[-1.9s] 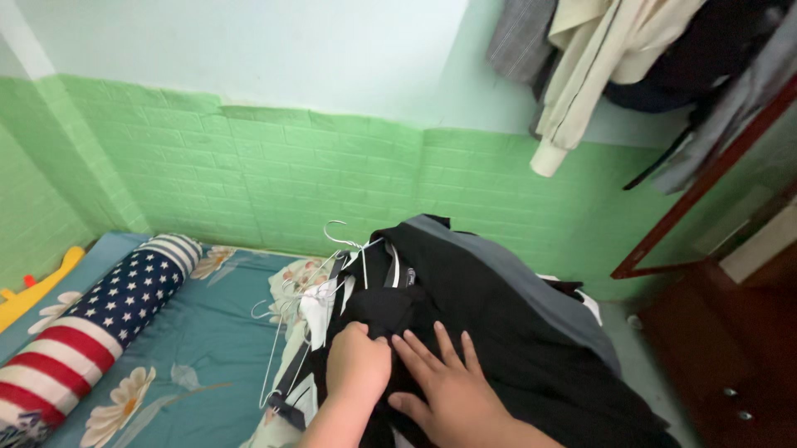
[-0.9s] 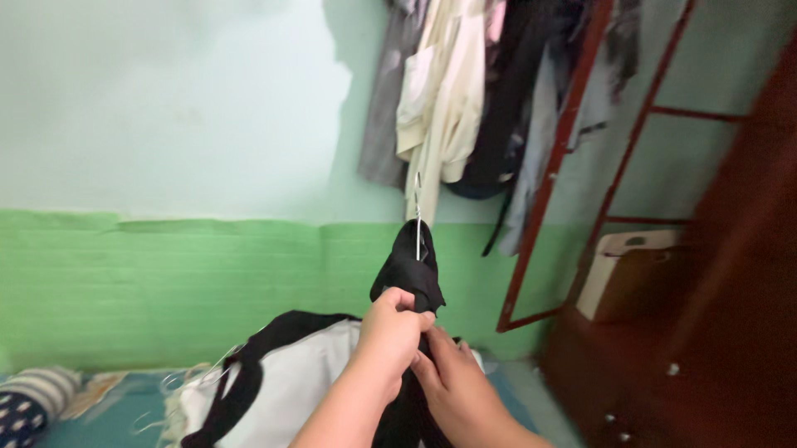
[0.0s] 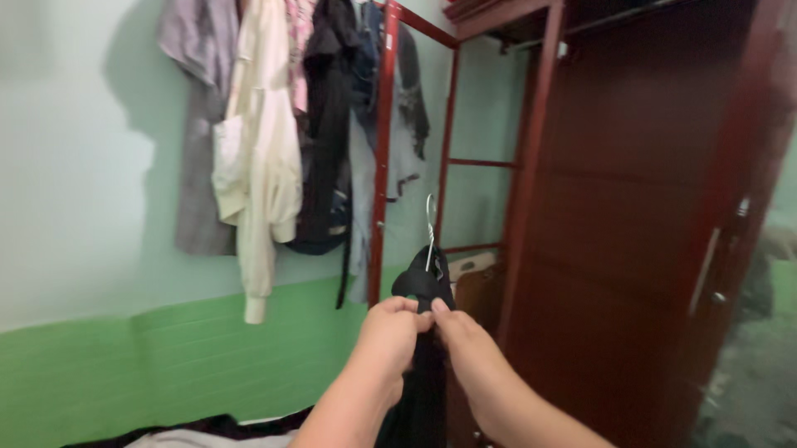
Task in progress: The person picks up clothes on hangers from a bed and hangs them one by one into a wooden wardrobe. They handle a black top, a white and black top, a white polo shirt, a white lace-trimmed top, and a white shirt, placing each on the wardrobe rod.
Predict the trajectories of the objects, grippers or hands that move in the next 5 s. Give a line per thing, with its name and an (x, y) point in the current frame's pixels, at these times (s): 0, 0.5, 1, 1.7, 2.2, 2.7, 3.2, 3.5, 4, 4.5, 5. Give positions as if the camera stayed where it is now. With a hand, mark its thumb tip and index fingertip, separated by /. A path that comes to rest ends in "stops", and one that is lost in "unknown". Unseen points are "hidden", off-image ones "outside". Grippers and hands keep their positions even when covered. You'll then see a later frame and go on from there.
black top with gray layer on hanger: (426, 361) (441, 310) (466, 279) (473, 258) (469, 227) (470, 198) (476, 184) (479, 176) (483, 174) (489, 174) (493, 168)
left hand: (430, 315)/(427, 313) (443, 270)/(444, 266) (472, 250)/(475, 250) (479, 230)/(480, 230) (472, 207)/(473, 208) (473, 181)/(474, 181) (478, 163)/(481, 164) (479, 157)/(482, 159) (484, 151)/(486, 151) (489, 143)/(492, 143) (493, 136)/(496, 137)
right hand: (440, 308)/(427, 328) (456, 262)/(452, 275) (466, 236)/(460, 249) (473, 217)/(471, 222) (472, 198)/(472, 199) (470, 175)/(470, 176) (478, 157)/(478, 159) (482, 153)/(481, 155) (485, 144)/(486, 147) (493, 136)/(493, 138) (495, 131)/(495, 133)

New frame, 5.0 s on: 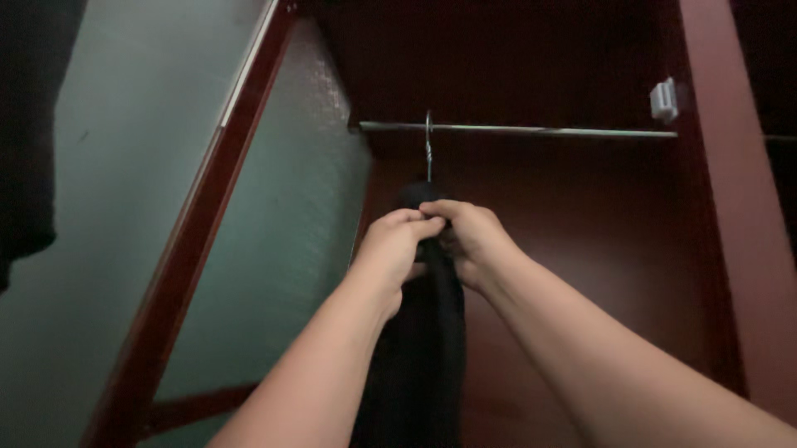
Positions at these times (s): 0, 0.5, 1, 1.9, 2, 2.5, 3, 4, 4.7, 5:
black top with gray layer on hanger: (421, 330) (416, 323) (418, 322) (412, 321) (408, 320) (376, 309) (353, 303) (351, 321) (352, 326) (370, 323)
left hand: (437, 221)/(441, 225) (434, 210)/(439, 210) (429, 190)/(436, 191) (420, 185)/(426, 193) (414, 185)/(420, 194) (391, 147)/(386, 168) (394, 168)/(373, 157) (354, 168)/(356, 163) (352, 175)/(335, 176) (367, 175)/(349, 137)
right hand: (429, 208)/(423, 216) (425, 196)/(417, 201) (425, 180)/(422, 187) (410, 175)/(404, 186) (407, 176)/(401, 187) (399, 142)/(374, 180) (404, 152)/(388, 181) (352, 136)/(346, 147) (366, 154)/(365, 175) (404, 195)/(404, 211)

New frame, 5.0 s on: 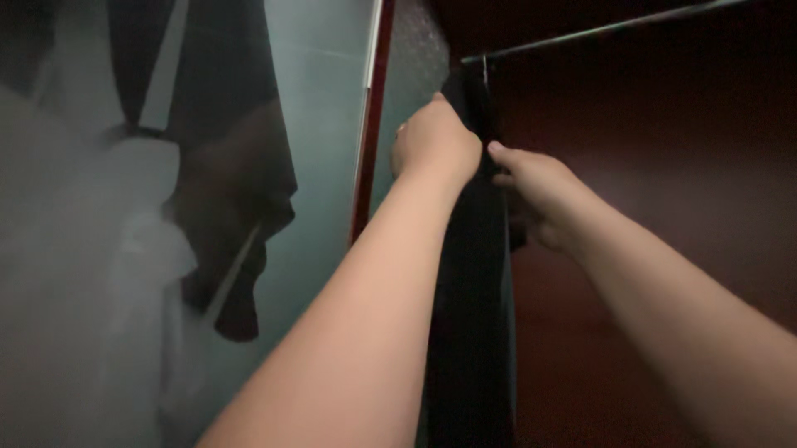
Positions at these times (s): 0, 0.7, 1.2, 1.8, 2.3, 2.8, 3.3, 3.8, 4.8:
left hand: (459, 136)/(439, 102) (531, 164)/(505, 116) (599, 238)/(526, 158) unknown
right hand: (496, 149)/(499, 165) (540, 169)/(543, 158) (653, 268)/(624, 218) unknown

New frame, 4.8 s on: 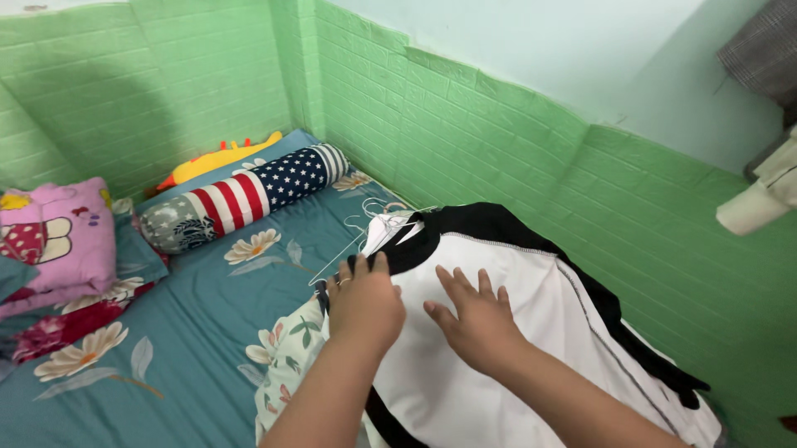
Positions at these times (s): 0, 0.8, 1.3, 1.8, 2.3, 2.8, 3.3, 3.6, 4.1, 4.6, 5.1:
white and black top on hanger: (498, 336) (483, 312) (483, 312) (484, 334) (624, 387) outside outside outside outside outside outside
left hand: (396, 289)/(377, 253) (369, 284)/(344, 264) (384, 265)/(371, 249) (427, 255)/(410, 229) (657, 226)/(609, 196) outside unknown
right hand: (429, 308)/(441, 270) (423, 341)/(433, 304) (432, 347)/(442, 313) (470, 267)/(464, 265) (672, 229)/(635, 222) outside outside unknown

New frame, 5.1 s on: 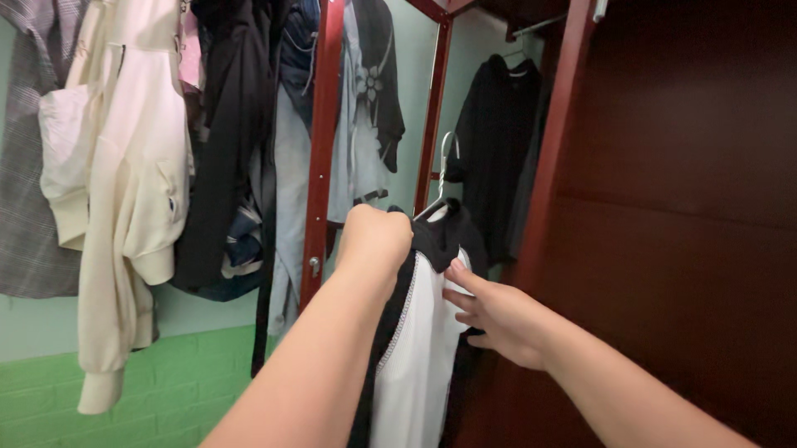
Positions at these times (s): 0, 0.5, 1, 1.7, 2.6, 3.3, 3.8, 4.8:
white and black top on hanger: (417, 342) (443, 309) (475, 289) (539, 267) (566, 216) (579, 187) (589, 172) (604, 169)
left hand: (398, 224)/(399, 227) (428, 206)/(432, 210) (463, 185)/(466, 194) (526, 157)/(529, 166) (566, 122)/(560, 130) (576, 105)/(576, 113) (585, 87)/(586, 94) (596, 67)/(600, 70)
right hand: (453, 258)/(452, 276) (470, 230)/(476, 254) (496, 205)/(494, 231) (557, 170)/(538, 191) (568, 123)/(558, 145) (573, 107)/(579, 118) (584, 89)/(595, 97) (600, 68)/(606, 79)

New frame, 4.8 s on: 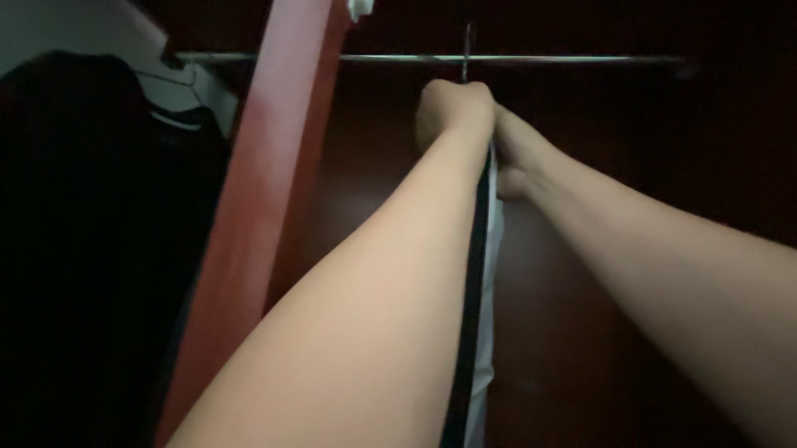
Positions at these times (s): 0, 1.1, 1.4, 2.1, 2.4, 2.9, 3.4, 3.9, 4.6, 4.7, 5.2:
white and black top on hanger: (479, 299) (479, 279) (468, 274) (480, 285) (479, 304) (474, 316) (453, 274) stops
left hand: (470, 88)/(466, 99) (461, 81)/(436, 91) (463, 84)/(428, 93) (502, 138)/(435, 116) (518, 163)/(439, 127) (541, 165)/(441, 128) (709, 249)/(530, 179) unknown
right hand: (483, 91)/(463, 122) (469, 92)/(441, 121) (472, 106)/(446, 140) (502, 170)/(476, 194) (527, 191)/(495, 225) (558, 237)/(544, 264) (752, 303)/(643, 305) unknown

